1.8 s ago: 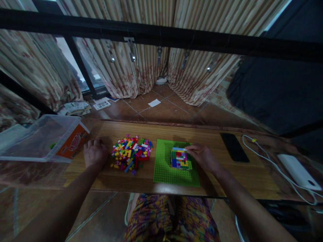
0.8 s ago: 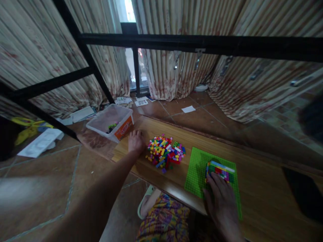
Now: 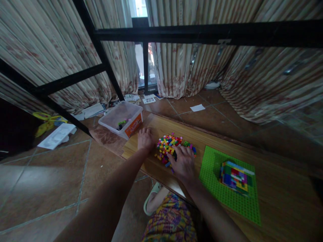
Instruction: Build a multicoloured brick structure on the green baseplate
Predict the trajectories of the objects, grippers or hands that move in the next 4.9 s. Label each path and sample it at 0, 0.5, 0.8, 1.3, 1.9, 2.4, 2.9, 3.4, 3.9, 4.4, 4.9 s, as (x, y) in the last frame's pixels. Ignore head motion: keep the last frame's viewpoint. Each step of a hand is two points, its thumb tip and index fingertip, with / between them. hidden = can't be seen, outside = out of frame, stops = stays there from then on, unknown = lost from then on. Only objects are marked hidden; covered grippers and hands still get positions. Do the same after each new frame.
yellow brick: hidden hidden (200, 166) (258, 182) (254, 175) (241, 168) (230, 162) stops
right hand: (169, 153)/(172, 147) (175, 149)/(172, 146) (207, 163)/(200, 159) (266, 185)/(263, 182) (261, 177)/(258, 176) (239, 166)/(230, 164) (239, 165)/(233, 168) (236, 160)/(231, 161) (232, 161)/(229, 162) (251, 161)/(244, 160) (183, 165)/(179, 163)

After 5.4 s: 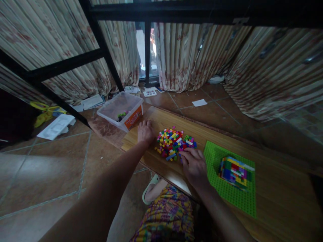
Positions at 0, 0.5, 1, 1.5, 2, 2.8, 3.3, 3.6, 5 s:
small yellow brick: hidden hidden (206, 167) (255, 178) (256, 168) (253, 166) (252, 166) (249, 165) (245, 164)
right hand: (182, 156)/(177, 154) (163, 151)/(163, 152) (208, 170)/(204, 164) (258, 181)/(251, 178) (260, 171)/(254, 170) (254, 169)/(252, 169) (260, 165)/(251, 163) (253, 165)/(245, 163) (248, 164)/(245, 163)

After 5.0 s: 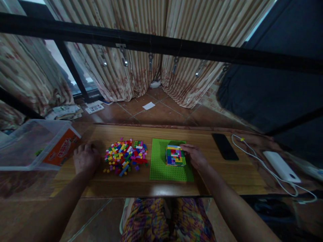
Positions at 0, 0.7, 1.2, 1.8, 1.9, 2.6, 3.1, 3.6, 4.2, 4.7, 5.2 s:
right hand: (180, 147)/(180, 147) (179, 147)/(179, 147) (180, 147)/(179, 148) (181, 147)/(179, 148) (181, 147)/(179, 149) (180, 148)/(179, 149) (185, 146)/(180, 148) (179, 151)/(181, 152) (187, 152)/(184, 150) (184, 152)/(181, 153) (187, 146)/(185, 145)

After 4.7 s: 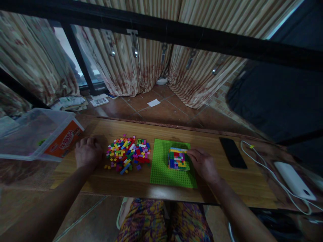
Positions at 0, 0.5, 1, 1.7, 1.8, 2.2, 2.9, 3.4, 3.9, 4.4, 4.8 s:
right hand: (189, 155)/(185, 155) (193, 149)/(190, 147) (185, 149)/(183, 149) (194, 146)/(187, 148) (198, 145)/(191, 146) (165, 177)/(163, 163) (159, 173)/(155, 167) (133, 164)/(134, 164) (133, 162)/(135, 160) (135, 163)/(133, 165) (182, 160)/(178, 159)

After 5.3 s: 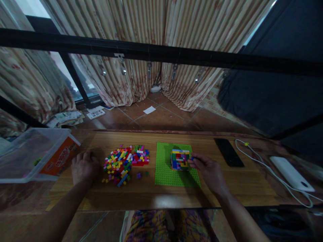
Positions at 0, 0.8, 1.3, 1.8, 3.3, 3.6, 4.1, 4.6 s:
blue brick: (191, 158) (187, 162) (186, 162) (181, 152) (179, 151) stops
right hand: (193, 158)/(191, 155) (189, 163)/(186, 163) (189, 164)/(186, 163) (183, 152)/(181, 154) (180, 151)/(180, 150) (179, 151)/(179, 151) (195, 148)/(192, 150) (152, 181)/(148, 180)

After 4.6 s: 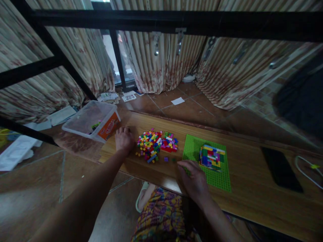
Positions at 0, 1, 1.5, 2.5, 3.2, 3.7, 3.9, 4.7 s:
purple brick: (166, 159) (175, 159) (223, 151) (223, 151) (219, 150) (220, 150) (222, 152) (222, 152)
right hand: (180, 167)/(176, 165) (176, 160)/(173, 158) (223, 153)/(220, 151) (228, 150)/(225, 146) (218, 148)/(215, 149) (219, 148)/(214, 148) (239, 149)/(230, 147) (175, 161)/(172, 159)

